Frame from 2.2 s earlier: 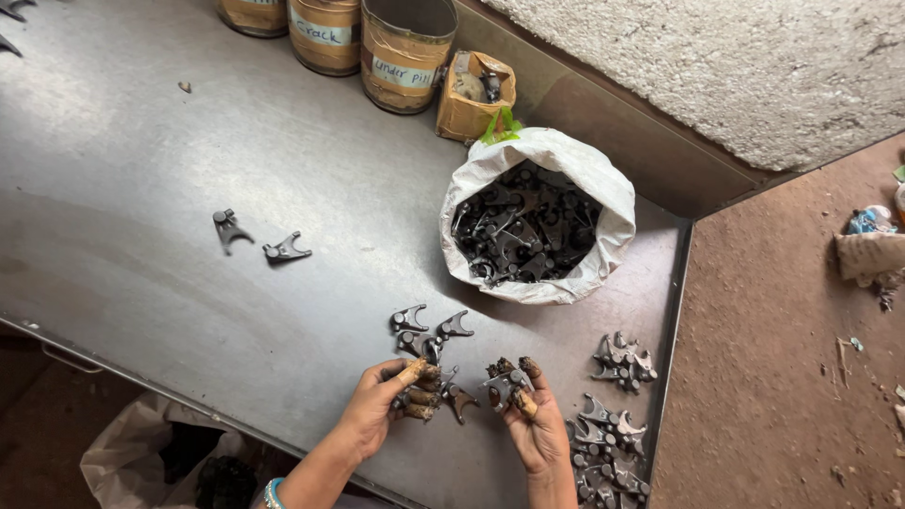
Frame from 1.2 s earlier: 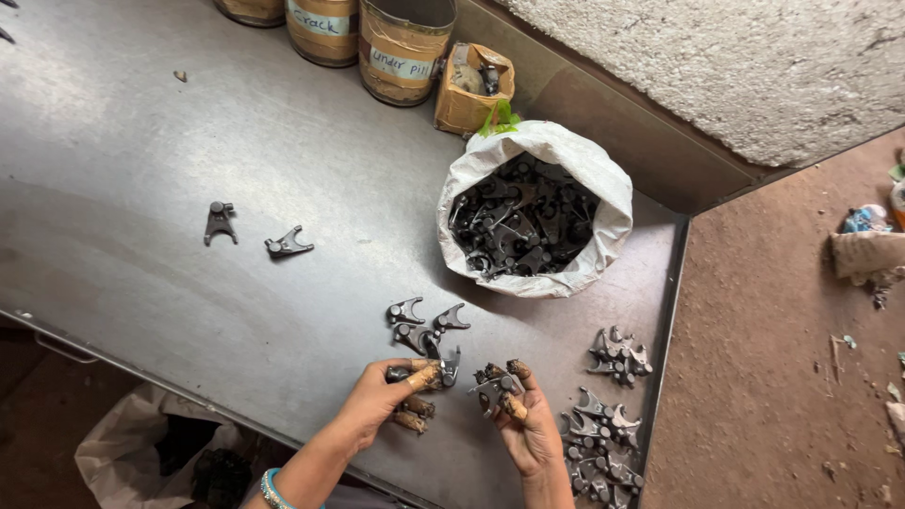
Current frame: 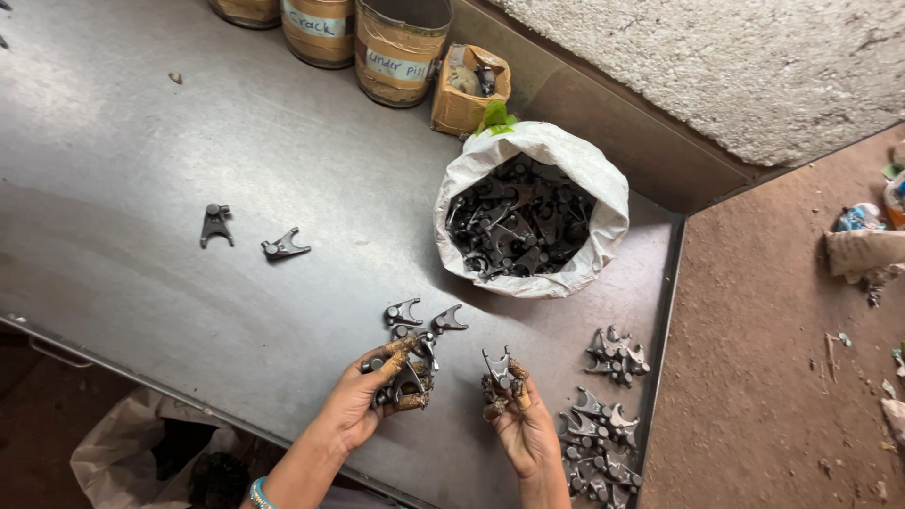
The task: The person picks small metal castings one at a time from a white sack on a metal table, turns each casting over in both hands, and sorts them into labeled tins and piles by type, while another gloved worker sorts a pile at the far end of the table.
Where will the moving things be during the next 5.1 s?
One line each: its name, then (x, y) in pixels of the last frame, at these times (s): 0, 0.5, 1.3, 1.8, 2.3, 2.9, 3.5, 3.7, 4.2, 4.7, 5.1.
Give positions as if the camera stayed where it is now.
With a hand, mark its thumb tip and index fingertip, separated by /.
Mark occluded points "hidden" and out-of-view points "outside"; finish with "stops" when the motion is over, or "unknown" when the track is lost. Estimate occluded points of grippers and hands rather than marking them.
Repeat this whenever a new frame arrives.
dark forked metal casting: (215, 223) (215, 223) (215, 223) (215, 223) (215, 223) (215, 223) (215, 223) (215, 223) (351, 305) (407, 339) (401, 350)
dark forked metal casting: (284, 246) (284, 246) (284, 246) (284, 246) (284, 246) (284, 246) (284, 246) (287, 248) (292, 252) (444, 338) (454, 339)
dark forked metal casting: hidden (237, 199) (237, 199) (237, 199) (237, 199) (237, 199) (237, 199) (237, 199) (246, 203) (270, 203) (270, 203)
dark forked metal casting: hidden hidden hidden (253, 219) (253, 219) (253, 219) (253, 219) (253, 219) (287, 213) (403, 265) (403, 265)
dark forked metal casting: (385, 379) (387, 378) (410, 392) (393, 401) (391, 404) (400, 391) hidden hidden hidden hidden hidden
dark forked metal casting: (407, 379) (414, 384) (463, 372) (471, 380) (467, 371) (482, 395) (637, 372) (640, 364) (626, 358) hidden hidden
dark forked metal casting: (447, 321) (447, 321) (447, 321) (447, 321) (447, 321) (447, 321) (447, 321) (447, 321) (439, 327) (493, 390) (464, 388)
left hand: (395, 359)/(403, 348) (405, 359)/(415, 350) (426, 380)/(431, 367) (406, 363)/(418, 355) (403, 365)/(416, 356) (419, 344)/(435, 340) (504, 250)/(484, 204) (371, 264)/(358, 227) (286, 295)/(286, 218) (410, 375)/(414, 306) (433, 380)/(437, 371)
right hand: (521, 385)/(511, 365) (498, 373)/(492, 360) (459, 382)/(459, 360) (509, 390)/(518, 374) (471, 376)/(464, 357) (476, 416)/(502, 390) (620, 371)/(638, 367) (620, 360)/(638, 358) (445, 341)/(435, 318) (508, 407)/(520, 375) (479, 394)/(483, 372)

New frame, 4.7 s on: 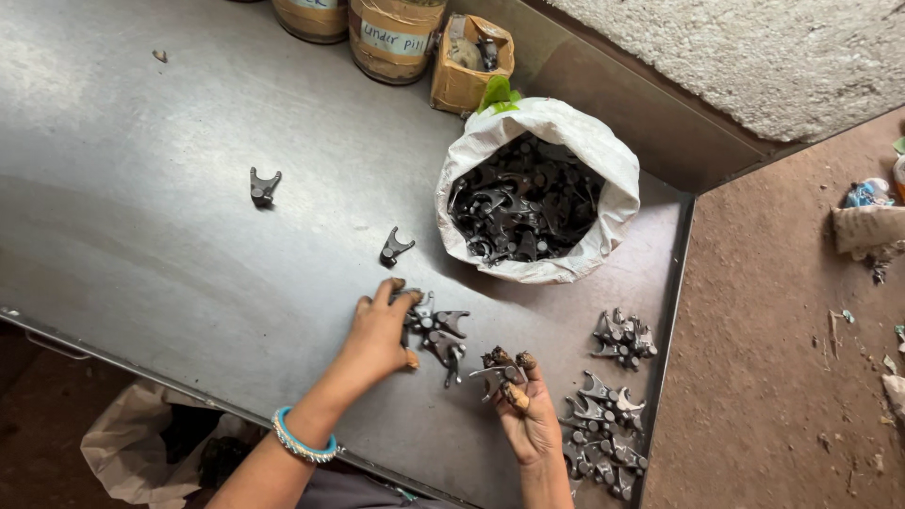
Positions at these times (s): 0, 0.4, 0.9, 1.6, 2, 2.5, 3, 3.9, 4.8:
dark forked metal casting: (447, 322) (457, 323) (447, 319) (478, 329) (494, 365) (438, 368) hidden hidden hidden
dark forked metal casting: (263, 187) (263, 187) (263, 187) (323, 230) (373, 286) (385, 282) stops
dark forked metal casting: hidden hidden (242, 216) (318, 261) hidden hidden hidden hidden hidden
dark forked metal casting: (498, 375) (468, 373) hidden hidden hidden hidden hidden hidden hidden
dark forked metal casting: hidden hidden hidden (447, 362) (447, 362) (472, 365) (465, 407) (462, 379) (466, 413)
dark forked metal casting: hidden hidden hidden hidden hidden (415, 405) (408, 354) (418, 390) (381, 362)
left hand: (413, 359)/(417, 291) (437, 365)/(440, 355) (297, 243)/(237, 215) (356, 253)/(323, 213) (384, 288)/(378, 284) (413, 353)/(438, 366) (423, 356)/(422, 332) (434, 366)/(441, 368) (401, 347)/(402, 343)
right hand: (513, 389)/(524, 357) (483, 377)/(487, 356) (456, 337)/(446, 305) (470, 347)/(477, 323) (505, 381)/(511, 353) (462, 381)/(462, 357) (485, 416)/(470, 397) (470, 396)/(496, 375) (495, 409)/(498, 377)

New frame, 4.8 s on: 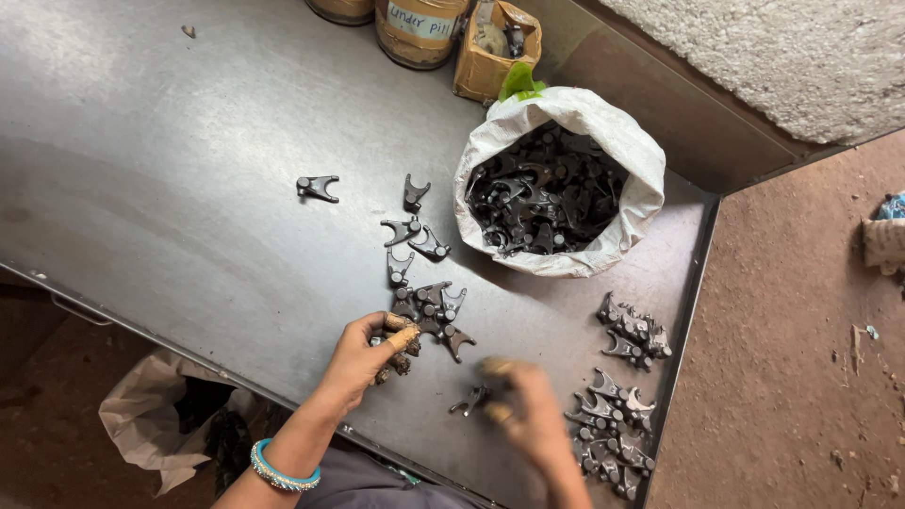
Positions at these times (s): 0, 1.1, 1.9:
dark forked metal casting: (472, 403) (488, 382) hidden
dark forked metal casting: (390, 348) (398, 342) (392, 311)
dark forked metal casting: (455, 341) (455, 341) (436, 329)
left hand: (411, 334)/(412, 330) (405, 337)/(409, 330) (405, 316)/(388, 293)
right hand: (501, 401)/(506, 369) (478, 392)/(505, 371) (440, 350)/(456, 320)

